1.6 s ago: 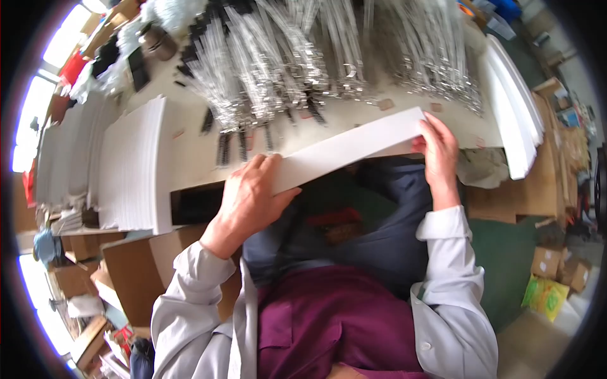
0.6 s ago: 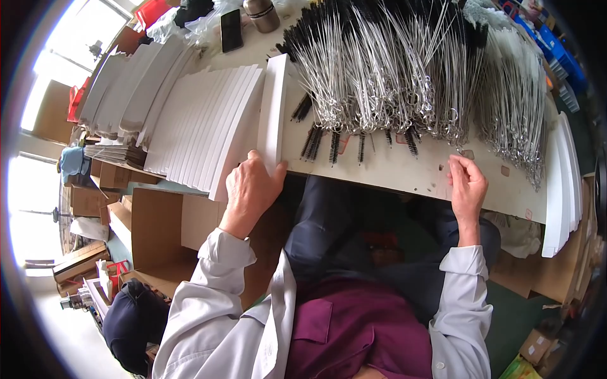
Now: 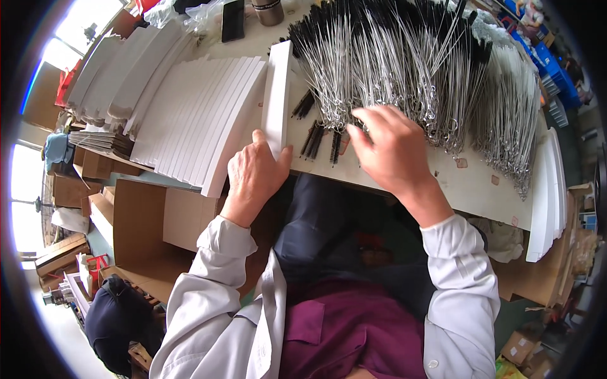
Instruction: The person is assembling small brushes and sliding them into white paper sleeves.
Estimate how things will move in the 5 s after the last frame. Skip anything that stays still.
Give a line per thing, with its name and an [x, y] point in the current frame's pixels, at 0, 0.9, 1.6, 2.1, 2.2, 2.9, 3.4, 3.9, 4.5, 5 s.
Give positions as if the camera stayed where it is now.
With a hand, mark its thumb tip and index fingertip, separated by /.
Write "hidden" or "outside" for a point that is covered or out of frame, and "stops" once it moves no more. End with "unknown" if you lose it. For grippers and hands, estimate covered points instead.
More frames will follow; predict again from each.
bunch of black-bristled wire brushes: hidden [339, 52] [338, 70] [347, 80] [355, 76] [467, 135] [507, 188] [501, 185] stops
left hand: [285, 151]/[260, 146] [295, 144]/[262, 139] [347, 86]/[354, 97] [359, 127]/[366, 136] [358, 137]/[367, 145] [405, 207]/[413, 208] [439, 200]/[436, 200] [468, 142]/[461, 139] [481, 149]/[477, 142] [495, 155]/[491, 153]
right hand: [356, 125]/[362, 117] [378, 60]/[376, 64] [351, 111]/[353, 101] [346, 57]/[327, 70] [353, 52]/[331, 64] [477, 122]/[454, 115] [511, 178]/[499, 173] [503, 179]/[490, 176] stops

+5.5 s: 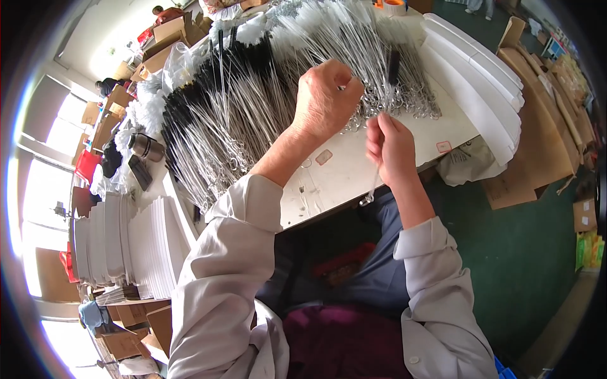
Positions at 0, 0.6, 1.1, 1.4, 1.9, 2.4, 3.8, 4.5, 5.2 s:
long white paper sleeve: [180, 210] [180, 210] [180, 210] [180, 210] [180, 210] [180, 210] [178, 228] [172, 238] [202, 246]
bunch of black-bristled wire brushes: [384, 125] [358, 80] [356, 93] [353, 95] [291, 191] [295, 207] [288, 245] [277, 267] hidden
bunch of white-bristled wire brushes: [341, 83] [327, 81] [303, 77] [233, 117] [265, 193] [284, 218] [286, 246] [276, 270] hidden
left hand: [353, 84]/[347, 85] [356, 102]/[350, 102] [289, 87]/[290, 89] [144, 81]/[174, 78] [179, 142]/[196, 151] [221, 178]/[224, 181] [189, 238]/[196, 236] [186, 240]/[193, 225] [226, 245]/[245, 236]
right hand: [379, 112]/[366, 122] [352, 80]/[338, 83] [352, 77]/[338, 85] [351, 78]/[337, 86] [288, 173]/[282, 201] [303, 215]/[303, 232] [297, 254]/[309, 263] [288, 273]/[303, 280] [264, 255]/[277, 257]

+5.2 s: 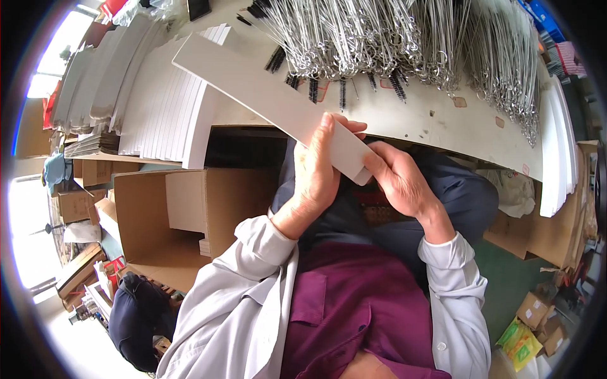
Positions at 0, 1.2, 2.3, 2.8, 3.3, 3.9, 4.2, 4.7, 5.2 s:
long white paper sleeve: [275, 102] [321, 194] [321, 196] [327, 200] [333, 202] [330, 203] [329, 203] stops
bunch of black-bristled wire brushes: hidden [401, 182] [375, 180] hidden hidden hidden hidden hidden hidden
bunch of white-bristled wire brushes: hidden [401, 186] [376, 183] hidden hidden hidden hidden hidden hidden
left hand: [324, 117]/[346, 120] [345, 196]/[346, 174] [349, 196]/[342, 179] [361, 206]/[353, 172] [363, 204]/[364, 163] [364, 203]/[358, 168] [366, 203]/[358, 171] [364, 203]/[360, 178] [364, 206]/[359, 177]
right hand: [362, 154]/[361, 163] [424, 153]/[435, 172] [384, 169]/[381, 170] [374, 172]/[373, 170] [383, 188]/[375, 178] [369, 189]/[369, 182] [367, 186]/[368, 184] [372, 183]/[373, 188] [372, 186]/[373, 189]

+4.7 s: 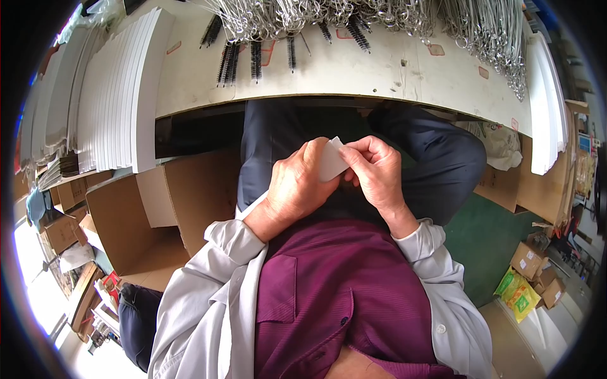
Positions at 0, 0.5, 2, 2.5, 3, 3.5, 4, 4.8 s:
long white paper sleeve: [292, 180] [292, 182] [86, 108] [83, 113] [78, 117] stops
long white paper sleeve: hidden hidden hidden hidden hidden hidden [539, 99] [477, 35]
left hand: [336, 170]/[327, 143] [337, 174]/[326, 142] [88, 128]/[84, 123] [84, 124]/[75, 124] [83, 129]/[83, 127] [132, 117]/[118, 96] [254, 82]/[253, 61] [345, 107]/[359, 72]
right hand: [342, 148]/[344, 153] [341, 151]/[343, 154] [360, 73]/[359, 72] [364, 78]/[366, 78] [363, 82]/[364, 83] [451, 95]/[455, 95] [526, 144]/[541, 139] [504, 128]/[530, 107]

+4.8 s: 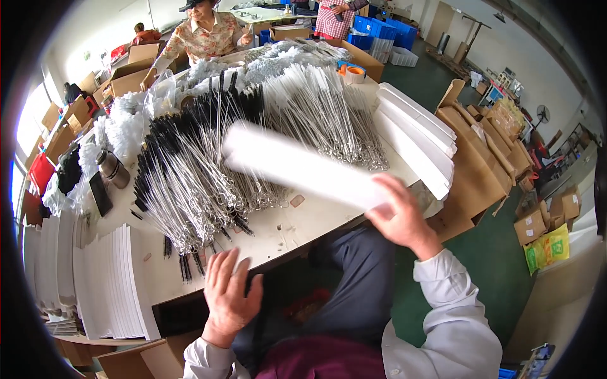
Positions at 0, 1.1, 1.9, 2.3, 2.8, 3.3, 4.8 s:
long white paper sleeve: [311, 171] [237, 272] [238, 277] [247, 280] [253, 266] [252, 251] [255, 289]
left hand: [254, 278]/[245, 258] [267, 269]/[262, 240] [270, 276]/[266, 250] [278, 279]/[270, 251] [265, 277]/[252, 247] [268, 259]/[253, 236] [269, 300]/[253, 274]
right hand: [373, 211]/[376, 181] [295, 253]/[299, 236] [299, 257]/[301, 249] [297, 271]/[283, 244] [297, 262]/[283, 235] [302, 240]/[286, 220] [286, 273]/[274, 256]

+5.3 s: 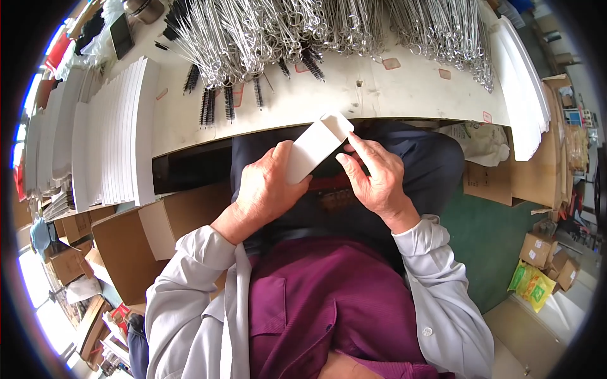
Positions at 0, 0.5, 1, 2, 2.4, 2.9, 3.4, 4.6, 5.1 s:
long white paper sleeve: [289, 169] [283, 185] [280, 194] [278, 206] [279, 208] [277, 207] [270, 186] [164, 109] [164, 109]
left hand: [305, 180]/[292, 147] [316, 182]/[308, 142] [321, 188]/[316, 160] [327, 194]/[311, 168] [323, 197]/[312, 170] [315, 192]/[304, 165] [292, 198]/[279, 165] [227, 69]/[214, 76] [189, 50]/[183, 57]
right hand: [340, 157]/[349, 132] [325, 167]/[321, 171] [325, 170]/[328, 157] [325, 170]/[325, 172] [324, 171]/[325, 177] [308, 191]/[309, 163] [337, 152]/[339, 130] [311, 114]/[313, 108] [309, 110]/[309, 108]

